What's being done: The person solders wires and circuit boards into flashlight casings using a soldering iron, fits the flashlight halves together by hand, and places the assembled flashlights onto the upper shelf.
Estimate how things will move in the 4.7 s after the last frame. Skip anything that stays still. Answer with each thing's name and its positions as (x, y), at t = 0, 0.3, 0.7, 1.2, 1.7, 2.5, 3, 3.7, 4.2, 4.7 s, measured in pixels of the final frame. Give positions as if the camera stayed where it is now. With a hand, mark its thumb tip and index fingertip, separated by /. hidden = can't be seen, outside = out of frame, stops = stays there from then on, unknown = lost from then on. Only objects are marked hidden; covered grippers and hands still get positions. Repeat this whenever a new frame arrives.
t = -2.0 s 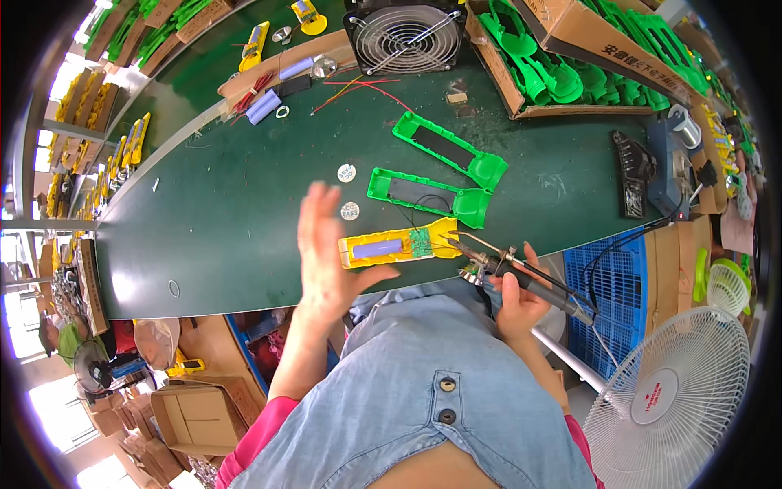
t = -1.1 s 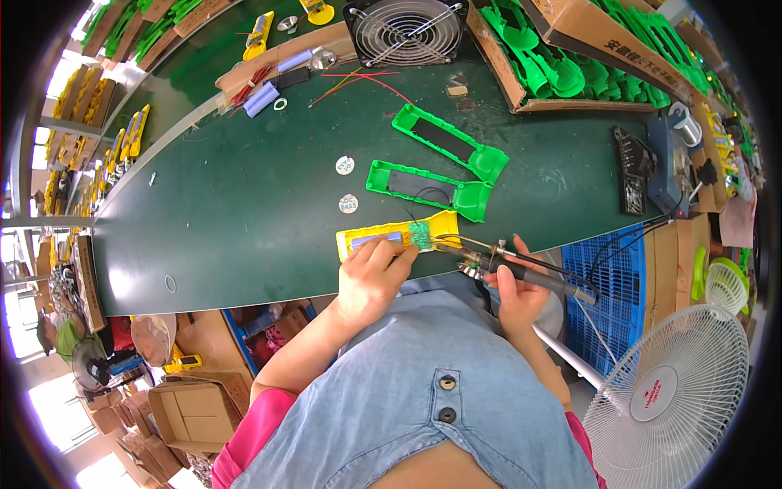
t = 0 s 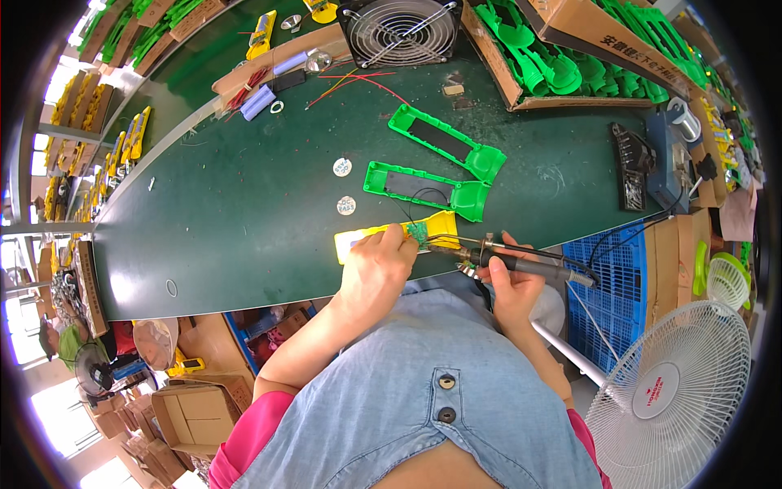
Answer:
soldering iron: (511, 263) (528, 248) (512, 210) (504, 184) (512, 185) (518, 200) (497, 190) (509, 186) (493, 230) (491, 217)
yellow flashlight half with battery and circuit board: (397, 237) (397, 237) (404, 237) (404, 237) (409, 244) (247, 29) (253, 25) (274, 15) stops
green flashlight half with solar panel: (425, 189) (425, 189) (425, 189) (425, 191) (388, 204) (232, 21) (239, 19) (263, 9) stops
green flashlight half with solar panel: (447, 143) (447, 143) (447, 143) (447, 143) (447, 143) (447, 143) (447, 143) (447, 143) (436, 207) (427, 214)
yellow flashlight half with battery and circuit board: (262, 34) (262, 34) (262, 34) (262, 34) (262, 34) (262, 34) (265, 6) (391, 229) stops
left hand: (406, 256)/(412, 246) (405, 254)/(411, 246) (397, 224)/(403, 213) (372, 187)/(371, 160) (384, 264)/(366, 250) (253, 51)/(238, 36) (265, 30)/(271, 6) (437, 245)/(438, 230) (394, 211)/(399, 199) (385, 205)/(385, 209)
right hand: (492, 260)/(499, 244) (521, 253)/(531, 233) (502, 208)/(510, 185) (492, 193)/(488, 165) (503, 193)/(504, 170) (504, 208)/(512, 182) (491, 196)/(498, 169) (503, 188)/(505, 162) (484, 235)/(480, 211) (479, 219)/(483, 207)

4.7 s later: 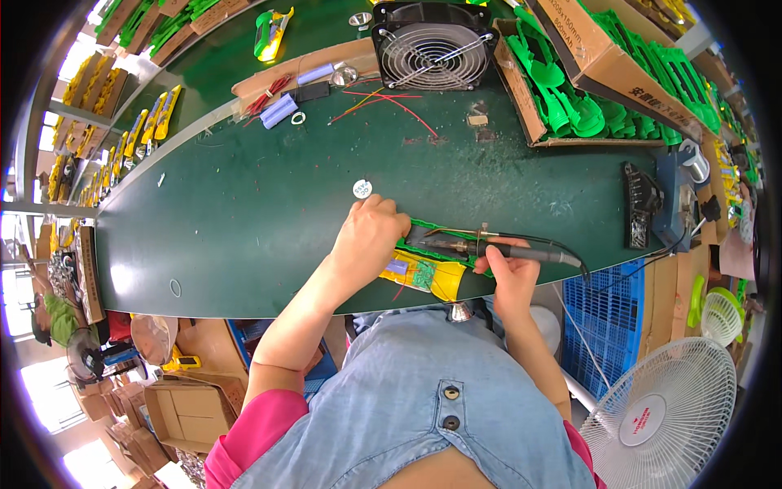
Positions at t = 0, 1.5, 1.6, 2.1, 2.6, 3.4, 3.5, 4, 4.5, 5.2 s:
soldering iron: (501, 249) (513, 263) (513, 259) (514, 257) (498, 258) (525, 252) (525, 251) (489, 271) (474, 265) (519, 301)
yellow flashlight half with battery and circuit board: (413, 271) (413, 271) (413, 271) (413, 271) (413, 271) (413, 271) (413, 271) (413, 271) (427, 266) (433, 246)
left hand: (400, 230)/(399, 233) (394, 237)/(398, 234) (394, 237)/(397, 234) (431, 272)/(440, 264) (435, 251)/(442, 246) (432, 241)/(438, 242) (432, 241)/(437, 242) (432, 242)/(436, 241) (416, 248)/(432, 237) (444, 262)/(445, 256)
right hand: (490, 251)/(494, 240) (491, 278)/(510, 250) (490, 278)/(511, 247) (491, 274)/(513, 243) (478, 271)/(495, 242) (511, 252)/(516, 239) (510, 254)/(516, 240) (461, 293)/(489, 253) (449, 295)/(477, 243) (505, 295)/(517, 282)

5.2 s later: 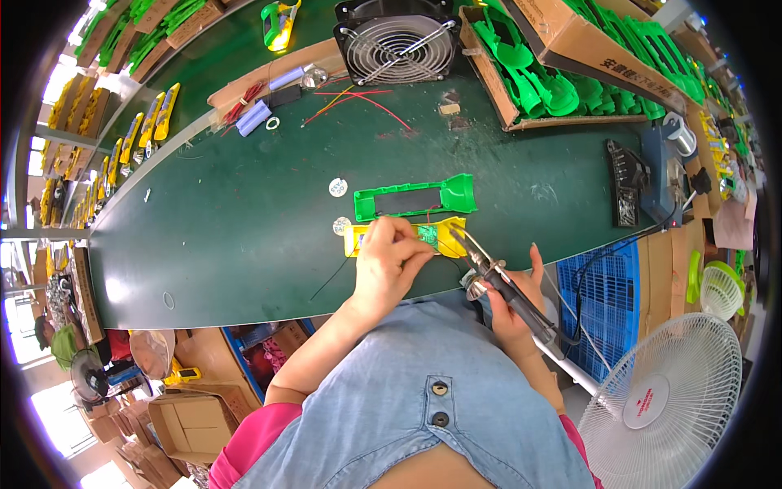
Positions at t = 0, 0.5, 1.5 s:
soldering iron: (506, 290) (513, 279) (523, 277)
left hand: (427, 255)/(426, 249) (416, 245)/(413, 240) (416, 241)/(414, 235)
right hand: (491, 284)/(502, 270) (496, 274)/(508, 261) (510, 273)/(523, 258)

